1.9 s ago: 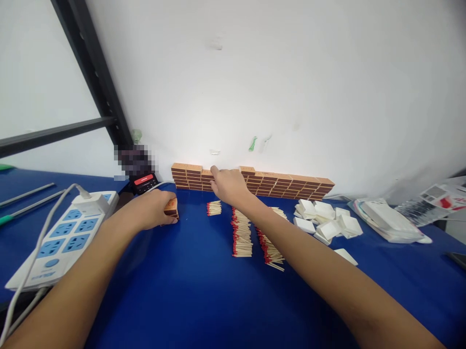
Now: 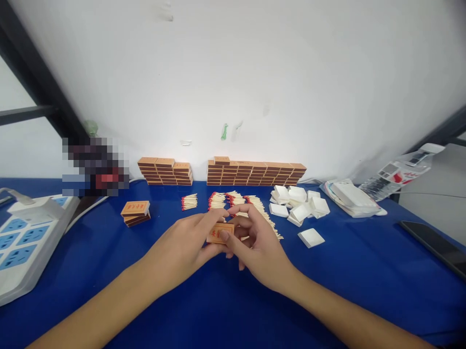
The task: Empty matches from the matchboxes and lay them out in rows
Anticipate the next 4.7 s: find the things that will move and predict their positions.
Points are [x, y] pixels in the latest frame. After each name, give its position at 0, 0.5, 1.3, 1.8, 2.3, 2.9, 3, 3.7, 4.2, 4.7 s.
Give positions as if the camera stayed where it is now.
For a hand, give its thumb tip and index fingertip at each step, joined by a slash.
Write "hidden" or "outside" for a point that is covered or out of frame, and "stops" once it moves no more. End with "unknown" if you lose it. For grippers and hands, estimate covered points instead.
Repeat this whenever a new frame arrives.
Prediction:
orange matchbox sleeve: [221, 233] [226, 229] [231, 225] [230, 223] [225, 273] [218, 295] stops
white matchbox tray: hidden [208, 233] [211, 226] [210, 226] [199, 210] [231, 238] [229, 237] [230, 230] [231, 234] [189, 213]
bunch of red-tipped matches: hidden hidden hidden hidden [203, 205] [233, 239] [229, 237] [230, 227] [232, 232] hidden
left hand: [227, 242]/[229, 222] [224, 238]/[224, 218] [224, 235]/[223, 216] [212, 227]/[224, 218] [195, 212]/[210, 209] [220, 246]/[240, 235] [222, 243]/[237, 226] [225, 235]/[225, 223] [227, 248]/[236, 238] [192, 216]/[196, 209]
right hand: [222, 232]/[229, 214] [228, 229]/[228, 233] [231, 226]/[232, 232] [235, 222]/[245, 229] [233, 286]/[226, 261] [221, 251]/[220, 232] [222, 249]/[223, 229] [229, 241]/[230, 221] [227, 246]/[223, 227] [236, 233]/[231, 226]

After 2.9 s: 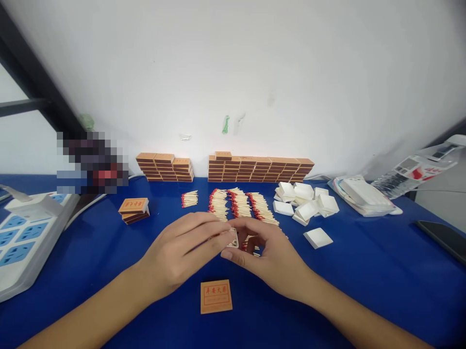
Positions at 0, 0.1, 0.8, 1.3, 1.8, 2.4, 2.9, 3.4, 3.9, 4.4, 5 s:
white matchbox tray: [230, 238] [227, 237] [229, 230] [230, 234] [187, 211] [187, 211] [187, 209] [187, 210] [196, 208] [234, 225] [234, 228]
bunch of red-tipped matches: [232, 239] [228, 237] [230, 227] [231, 232] hidden hidden hidden hidden hidden [190, 212] [190, 212]
left hand: [218, 247]/[240, 237] [221, 244]/[236, 226] [224, 235]/[223, 223] [225, 250]/[235, 239] [190, 214]/[195, 206] [191, 213]/[195, 203] [186, 204]/[193, 203] [190, 214]/[197, 200] [200, 215]/[205, 196] [180, 226]/[185, 225] [186, 223]/[184, 228]
right hand: [219, 253]/[219, 232] [220, 250]/[222, 228] [227, 241]/[230, 219] [226, 246]/[222, 226] [235, 232]/[231, 224] [236, 234]/[230, 234] [238, 235]/[230, 237] [237, 236]/[229, 239] [235, 236]/[228, 224] [237, 232]/[239, 236] [237, 233]/[238, 233]

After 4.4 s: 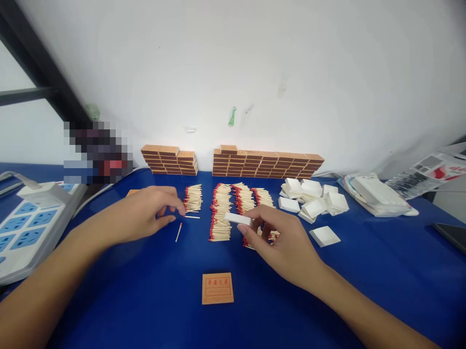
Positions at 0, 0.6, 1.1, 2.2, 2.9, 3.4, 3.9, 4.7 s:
white matchbox tray: [239, 219] [238, 222] [238, 223] [312, 176] [330, 228] stops
orange matchbox sleeve: [133, 193] [133, 193] [133, 193] [133, 193] [140, 196] [144, 188] [242, 226] [243, 222]
left hand: [184, 218]/[189, 218] [190, 216]/[188, 220] [190, 206]/[186, 204] [189, 201]/[189, 186] [142, 209]/[145, 191] [153, 197]/[145, 193] [239, 237]/[240, 214] [232, 233]/[232, 212]
right hand: [242, 226]/[243, 230] [241, 227]/[242, 227] [242, 229]/[242, 230] [310, 179]/[313, 177] [311, 206]/[314, 207] [299, 225]/[313, 223] [233, 227]/[245, 216] [245, 224]/[247, 223]

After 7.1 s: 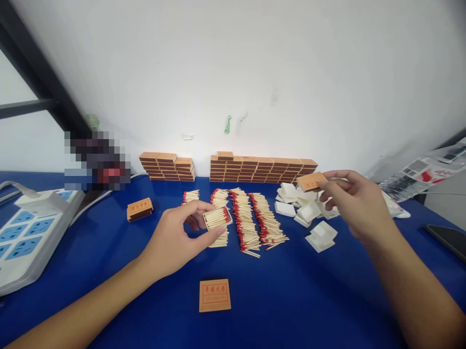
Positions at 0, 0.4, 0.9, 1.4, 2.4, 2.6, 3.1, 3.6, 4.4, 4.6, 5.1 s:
orange matchbox sleeve: [215, 295] [215, 295] [215, 295] [215, 295] [215, 295] [215, 295] [209, 204] [200, 175] stops
orange matchbox sleeve: [312, 181] [289, 181] [209, 180] [200, 180] stops
white matchbox tray: [218, 219] [213, 214] [209, 212] [212, 220] [195, 200] [194, 200] [164, 173] [151, 166] [183, 190] [191, 199] [194, 218]
bunch of red-tipped matches: [218, 217] [213, 212] [209, 210] [212, 218] [195, 198] [194, 198] [164, 172] [151, 165] [183, 189] [191, 197] [194, 216]
left hand: [224, 227]/[217, 212] [221, 222]/[213, 210] [213, 221]/[207, 207] [216, 228]/[210, 212] [199, 206]/[194, 196] [199, 205]/[193, 194] [170, 180]/[160, 170] [157, 172]/[146, 161] [187, 195]/[175, 188] [197, 205]/[185, 198] [199, 222]/[183, 221]
right hand: [313, 178]/[320, 178] [294, 185]/[297, 189] [209, 183]/[215, 187] [202, 182]/[203, 187] [215, 184]/[221, 190] [210, 257]/[219, 260] [208, 215]/[206, 200] [202, 181]/[204, 176] [195, 180]/[190, 194] [203, 202]/[203, 206] [194, 220]/[199, 223]

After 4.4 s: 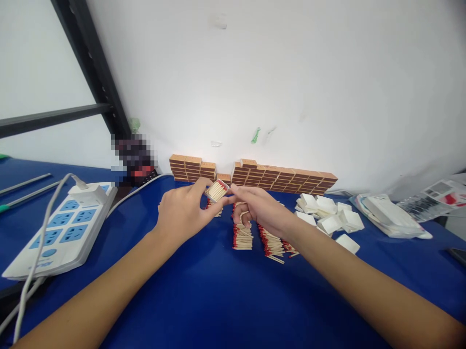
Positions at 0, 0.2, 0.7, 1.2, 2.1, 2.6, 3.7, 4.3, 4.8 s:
white matchbox tray: [217, 191] [225, 201] [228, 219] [242, 238] [243, 242] [246, 231] [222, 219] stops
bunch of red-tipped matches: [217, 190] [226, 199] [229, 217] [242, 234] [250, 230] [248, 228] hidden hidden hidden
left hand: [221, 196]/[210, 189] [230, 207]/[217, 199] [230, 222]/[216, 220] [243, 252]/[231, 222] [243, 240]/[233, 242] [235, 220]/[239, 218] [223, 223]/[224, 216] [218, 213]/[219, 208] [212, 222]/[224, 208]
right hand: [230, 183]/[221, 195] [239, 204]/[233, 207] [229, 220]/[230, 224] [232, 223]/[230, 233] [240, 244]/[237, 227] [238, 240]/[237, 224] [284, 215]/[280, 221] stops

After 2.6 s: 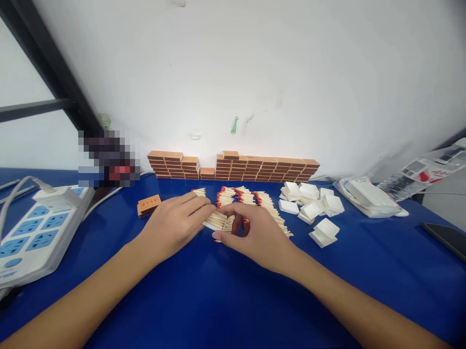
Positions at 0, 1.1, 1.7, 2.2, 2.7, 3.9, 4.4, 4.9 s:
white matchbox tray: [217, 224] [197, 215] [198, 214] [196, 213] [211, 209] [294, 205] stops
bunch of red-tipped matches: [218, 221] hidden hidden hidden [199, 215] stops
orange matchbox sleeve: [149, 203] [149, 203] [149, 203] [149, 203] [149, 203] [150, 204] [234, 222] [248, 242]
left hand: [209, 215]/[214, 212] [202, 219]/[205, 211] [197, 209]/[200, 204] [192, 219]/[204, 203] [206, 214]/[216, 194] [150, 209]/[150, 200] [233, 230]/[234, 213] [239, 251]/[256, 230]
right hand: [214, 234]/[214, 219] [262, 206]/[259, 212] [261, 208]/[258, 213] [260, 207]/[258, 214] [246, 216]/[244, 219] [294, 211]/[296, 207] [232, 231]/[228, 217] [242, 252]/[229, 227]

